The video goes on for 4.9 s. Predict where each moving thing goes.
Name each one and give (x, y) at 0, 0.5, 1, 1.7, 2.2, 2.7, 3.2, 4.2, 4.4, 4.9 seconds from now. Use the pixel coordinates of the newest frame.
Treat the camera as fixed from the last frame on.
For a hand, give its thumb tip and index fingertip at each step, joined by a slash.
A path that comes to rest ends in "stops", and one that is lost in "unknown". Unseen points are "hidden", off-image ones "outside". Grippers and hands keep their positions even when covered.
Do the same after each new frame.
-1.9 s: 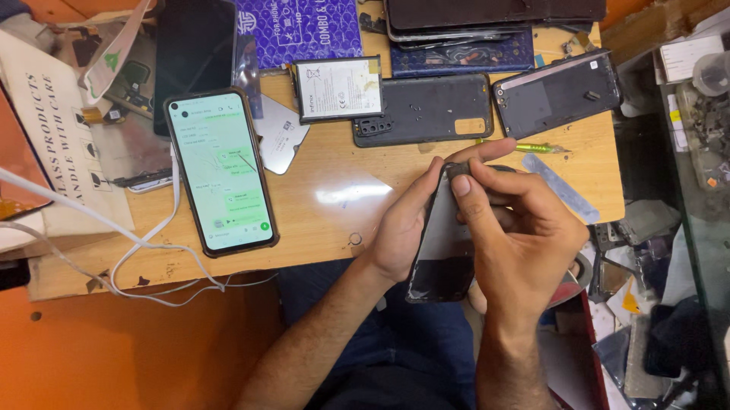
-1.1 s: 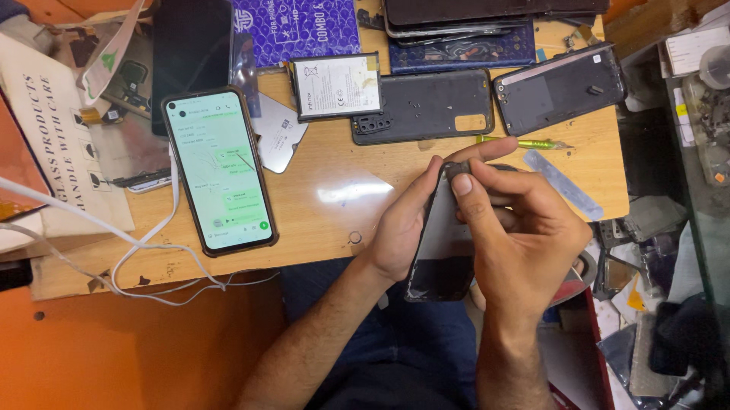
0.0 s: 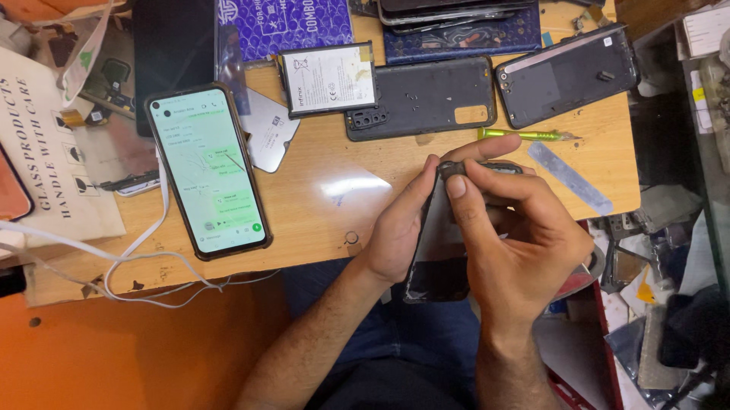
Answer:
left hand: (427, 153)/(502, 149) (426, 153)/(499, 149) (433, 159)/(501, 156) (436, 157)/(506, 151) stops

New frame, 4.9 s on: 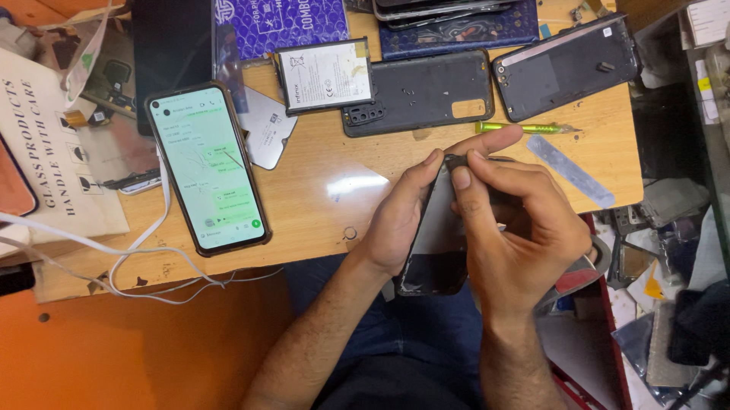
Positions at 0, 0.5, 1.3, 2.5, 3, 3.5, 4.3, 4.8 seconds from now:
small dark scraper blade: (456, 162) (451, 166) (442, 187) (416, 233) (413, 250) (410, 251) (404, 298) (496, 259)
left hand: (433, 150)/(502, 144) (432, 148)/(503, 142) (433, 144)/(506, 135) (415, 143)/(479, 130) (409, 144)/(470, 128) (403, 140)/(463, 120) (401, 140)/(460, 126) (389, 210)/(419, 136)
right hand: (462, 172)/(474, 161) (458, 177)/(467, 167) (449, 190)/(458, 177) (426, 238)/(431, 224) (416, 250)/(420, 238) (416, 267)/(421, 254) (422, 297)/(426, 283) (503, 268)/(512, 249)

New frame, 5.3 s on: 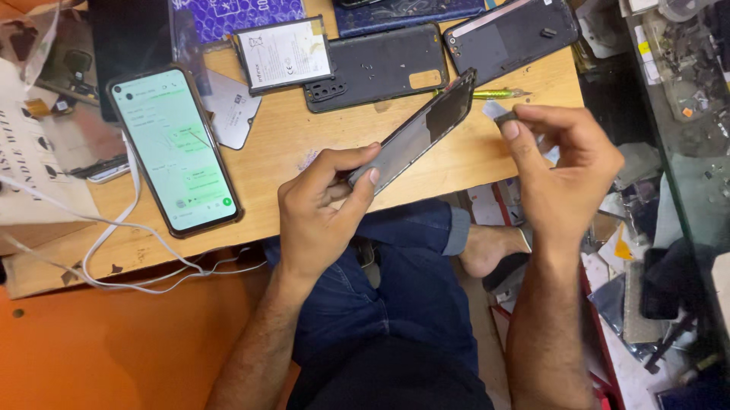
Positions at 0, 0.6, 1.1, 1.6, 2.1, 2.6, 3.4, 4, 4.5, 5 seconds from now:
grey and black phone mid-frame: (413, 138) (427, 127) (427, 129) (426, 133) (426, 135) (428, 132) (417, 129) stops
small dark scraper blade: (505, 118) (471, 108) (464, 113) (451, 128) (446, 134) (448, 133) (406, 159) (395, 171) stops
right hand: (506, 123)/(520, 106) (474, 112)/(484, 104) (464, 119)/(472, 120) (454, 131)/(461, 133) (458, 130)/(467, 136) (447, 138)/(455, 138) (421, 150)/(431, 151) (410, 163)/(418, 162) (399, 173)/(410, 173) (393, 168)/(403, 169)

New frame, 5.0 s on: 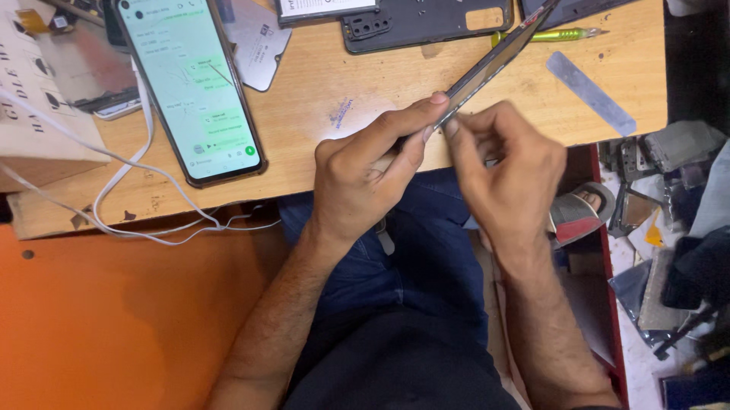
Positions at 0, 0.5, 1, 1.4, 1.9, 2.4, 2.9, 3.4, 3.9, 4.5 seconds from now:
grey and black phone mid-frame: (484, 72) (476, 78) (477, 75) (472, 75) (472, 73) (466, 78) (463, 79) (454, 91) (453, 90) (453, 72)
small dark scraper blade: (448, 121) (435, 133) (438, 127) (426, 138) (436, 129) (442, 124) (421, 151) (413, 150) (410, 164) (431, 131)
left hand: (424, 131)/(434, 98) (424, 132)/(431, 100) (424, 131)/(433, 97) (424, 131)/(430, 97) (424, 130)/(429, 100) (421, 131)/(426, 100) (421, 128)/(424, 100) (416, 129)/(416, 103) (411, 129)/(411, 108) (401, 103)/(403, 66)
right hand: (445, 120)/(457, 122) (449, 126)/(462, 128) (442, 131)/(456, 133) (436, 132)/(451, 133) (437, 138)/(450, 137) (433, 130)/(447, 130) (426, 146)/(437, 144) (413, 152)/(417, 157) (414, 156)/(418, 155) (440, 140)/(436, 117)

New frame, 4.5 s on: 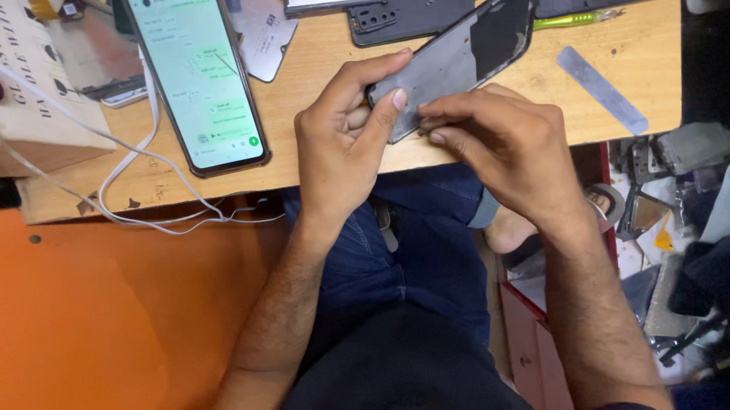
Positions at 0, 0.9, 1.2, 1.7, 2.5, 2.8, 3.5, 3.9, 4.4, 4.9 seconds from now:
grey and black phone mid-frame: (453, 66) (449, 36) (448, 33) (447, 35) (445, 42) (448, 43) (451, 49) (475, 51) (462, 53) (462, 49)
small dark scraper blade: (430, 125) (399, 108) hidden hidden hidden hidden (590, 128) (563, 129) (525, 52) (520, 47)
left hand: (401, 96)/(403, 59) (401, 63)/(402, 28) (399, 65)/(401, 28) (400, 66)/(399, 35) (399, 66)/(397, 41) (403, 68)/(400, 39) (396, 84)/(402, 54) (406, 100)/(418, 76) (400, 93)/(405, 66) (400, 92)/(408, 66)
right hand: (438, 135)/(435, 112) (412, 112)/(405, 100) (405, 114)/(399, 103) (411, 113)/(412, 104) (406, 117)/(412, 106) (420, 121)/(414, 108) (590, 129)/(620, 101) (546, 127)/(570, 106) (535, 63)/(550, 45) (526, 49)/(534, 50)

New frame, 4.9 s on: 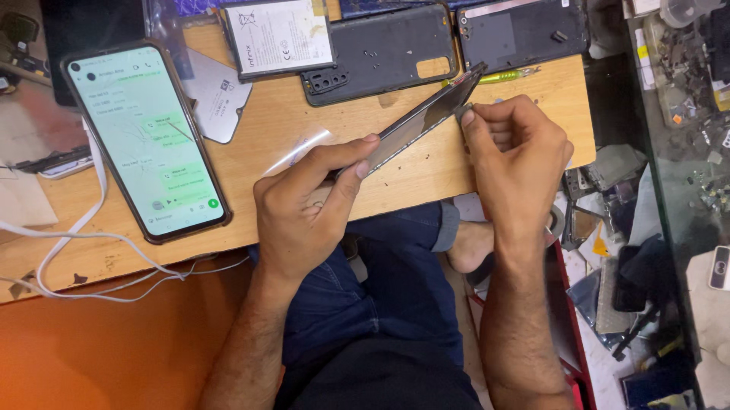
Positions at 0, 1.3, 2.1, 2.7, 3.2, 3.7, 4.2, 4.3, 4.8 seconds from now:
grey and black phone mid-frame: (414, 125) (419, 130) (412, 133) (408, 133) (403, 137) (406, 139) (403, 141) (404, 139) (416, 130)
small dark scraper blade: (463, 112) (424, 139) (377, 182) (373, 186) (365, 197) (374, 190) (365, 213) (371, 209) (455, 246)
left hand: (361, 162)/(367, 141) (366, 173)/(372, 152) (365, 175)/(370, 157) (364, 175)/(368, 154) (365, 176)/(368, 156) (366, 177)/(367, 155) (364, 178)/(365, 160) (364, 178)/(366, 157) (348, 174)/(340, 145)
right hand: (468, 113)/(474, 113) (421, 145)/(430, 148) (381, 179)/(392, 180) (386, 182)/(394, 182) (371, 189)/(384, 188) (373, 196)/(383, 193) (366, 203)/(372, 202) (380, 200)/(385, 197) (462, 221)/(454, 216)

